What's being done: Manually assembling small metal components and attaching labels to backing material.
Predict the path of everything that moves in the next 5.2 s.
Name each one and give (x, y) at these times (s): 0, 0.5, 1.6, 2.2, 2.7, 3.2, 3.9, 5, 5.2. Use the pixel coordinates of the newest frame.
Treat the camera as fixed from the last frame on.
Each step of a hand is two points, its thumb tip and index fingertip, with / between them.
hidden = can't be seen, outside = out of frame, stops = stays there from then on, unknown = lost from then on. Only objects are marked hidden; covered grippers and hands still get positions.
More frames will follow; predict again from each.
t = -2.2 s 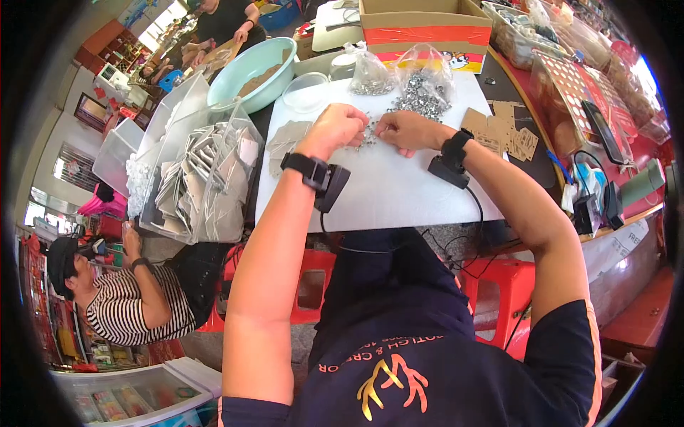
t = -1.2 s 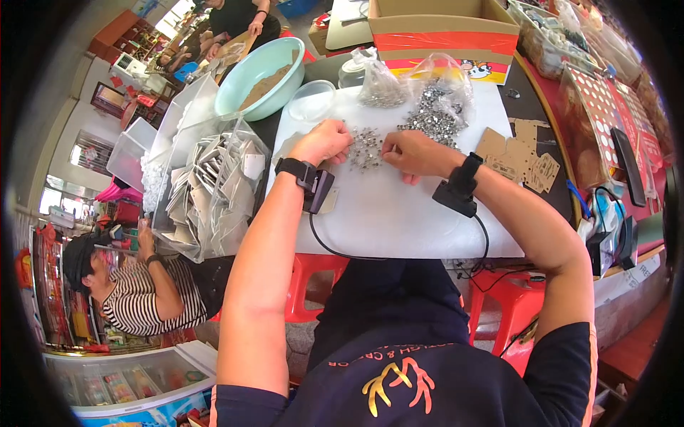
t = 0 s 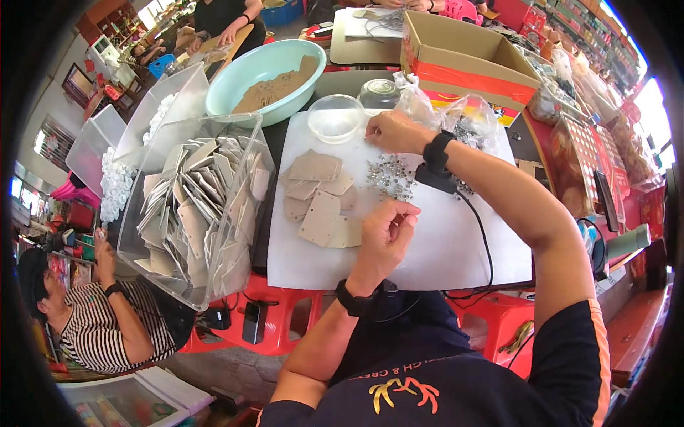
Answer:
small silver metal stud: hidden hidden (403, 176) (410, 186) (414, 184) (412, 187) (410, 191) (414, 197) (415, 198)
thin metal pin: (419, 211) (429, 223) (396, 182) (407, 190) (412, 186) (410, 190) (408, 194) (411, 198) (412, 198)
left hand: (410, 218)/(413, 212) (422, 228)/(426, 223) (400, 190)/(393, 181) (410, 195)/(404, 190) (413, 193)/(409, 187) (410, 196)/(408, 191) (411, 197)/(407, 194) (413, 199)/(415, 197) (412, 198)/(415, 196)
right hand: (375, 137)/(375, 138) (387, 148)/(387, 146) (411, 174)/(405, 181) (417, 180)/(410, 190) (421, 183)/(417, 192) (419, 187)/(415, 193) (417, 193)/(415, 197) (426, 206)/(424, 197) (425, 205)/(423, 196)

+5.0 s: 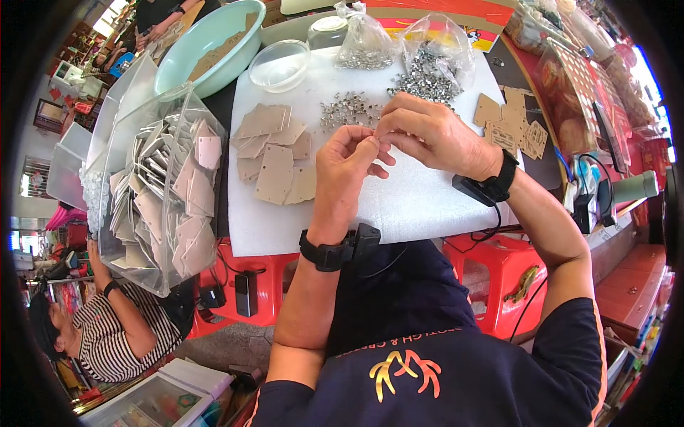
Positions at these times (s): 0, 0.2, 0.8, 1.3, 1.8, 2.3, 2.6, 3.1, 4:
small silver metal stud: (375, 135) (377, 135) (377, 135) (388, 138) (387, 132) (392, 140) (393, 142) (397, 145) (391, 141)
thin metal pin: (373, 136) (375, 136) (374, 137) (386, 139) (381, 134) (390, 142) (391, 144) (395, 147) (389, 143)
left hand: (375, 137)/(377, 134) (373, 136)/(378, 133) (382, 138)/(385, 134) (382, 139)/(384, 134) (381, 137)/(380, 131) (389, 143)/(387, 134) (393, 147)/(391, 138) (397, 153)/(394, 147) (394, 147)/(386, 143)
right hand: (390, 142)/(386, 133) (389, 141)/(385, 131) (393, 143)/(389, 137) (399, 143)/(393, 135) (398, 134)/(394, 130) (399, 134)/(397, 147) (400, 138)/(396, 151) (405, 144)/(401, 156) (399, 135)/(390, 147)

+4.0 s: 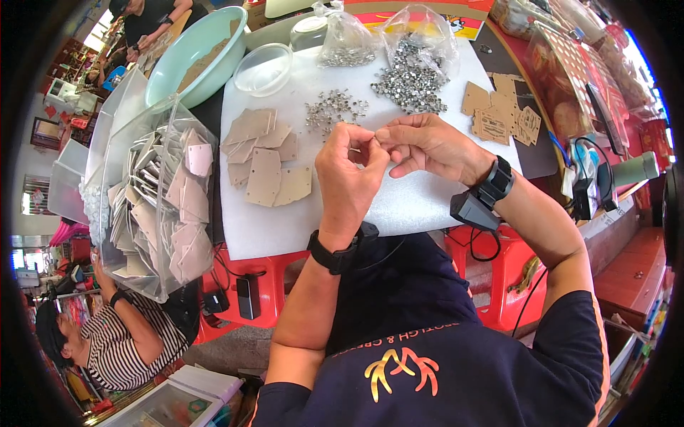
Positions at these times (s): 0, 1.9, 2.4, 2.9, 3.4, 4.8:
small silver metal stud: (375, 136) (379, 131) (387, 129) (411, 114) hidden hidden
thin metal pin: (373, 138) (378, 133) (380, 133) (386, 143) hidden hidden
left hand: (379, 142)/(370, 138) (378, 137)/(369, 131) (380, 137)/(373, 136) (384, 148)/(377, 143) (384, 151)/(379, 147) (390, 405)/(380, 416)
right hand: (383, 129)/(375, 142) (388, 126)/(385, 139) (396, 124)/(393, 134) (419, 117)/(417, 112) (395, 160)/(393, 168) (429, 120)/(431, 130)

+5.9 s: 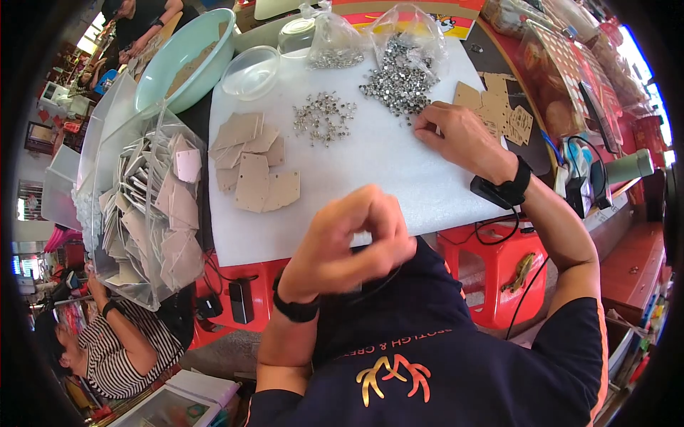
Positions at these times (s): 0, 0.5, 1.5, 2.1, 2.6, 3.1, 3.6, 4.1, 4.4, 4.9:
left hand: (407, 246)/(392, 243) (393, 157)/(388, 157) (385, 157)/(381, 147) (384, 156)/(383, 150) (385, 157)/(384, 151) (387, 158)/(386, 151) (383, 157)/(381, 151) (382, 156)/(381, 150) (386, 158)/(384, 151) (388, 158)/(387, 154)
right hand: (423, 132)/(425, 130) (418, 121)/(420, 119) (420, 130)/(422, 130) (412, 123)/(412, 119) (409, 121)/(413, 119) (409, 117)/(410, 117) (426, 119)/(422, 117) (425, 135)/(426, 130) (421, 113)/(423, 113) (364, 102)/(364, 98)

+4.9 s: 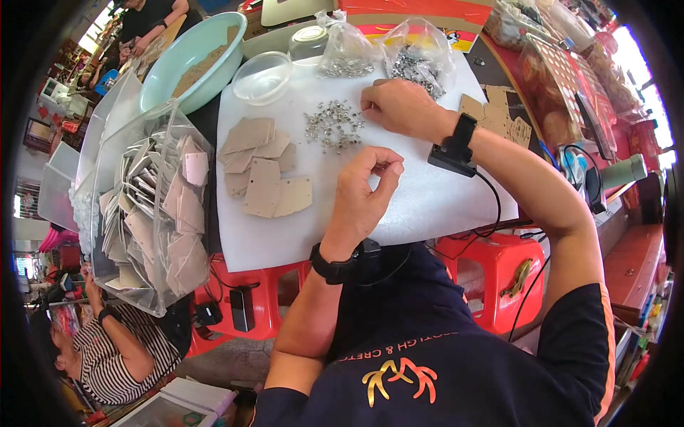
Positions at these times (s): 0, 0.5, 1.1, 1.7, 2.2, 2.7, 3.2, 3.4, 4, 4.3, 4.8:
left hand: (398, 167)/(397, 163) (357, 257)/(396, 226) outside outside outside outside outside outside outside outside outside
right hand: (373, 112)/(373, 108) (400, 146)/(398, 141) (386, 182)/(384, 176) (390, 194)/(387, 191) (393, 194)/(397, 199) (385, 198)/(383, 198) (397, 193)/(395, 194) (396, 193)/(392, 194) (394, 192)/(391, 193) (394, 196)/(391, 196) (388, 197)/(384, 196)

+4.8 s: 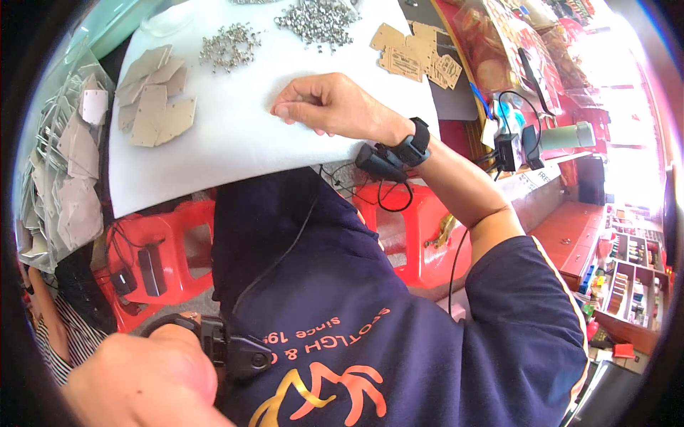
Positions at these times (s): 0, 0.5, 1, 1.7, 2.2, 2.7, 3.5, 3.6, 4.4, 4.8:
left hand: outside (249, 383)/(243, 416) (371, 401)/(343, 378) unknown
right hand: (280, 112)/(279, 116) (291, 108)/(289, 110) (295, 106)/(291, 108) (292, 114)/(291, 118) (291, 122)/(288, 122) (286, 115)/(284, 116) (289, 116)/(289, 119) (294, 116)/(294, 117) (283, 19)/(290, 25) (243, 26)/(242, 26)

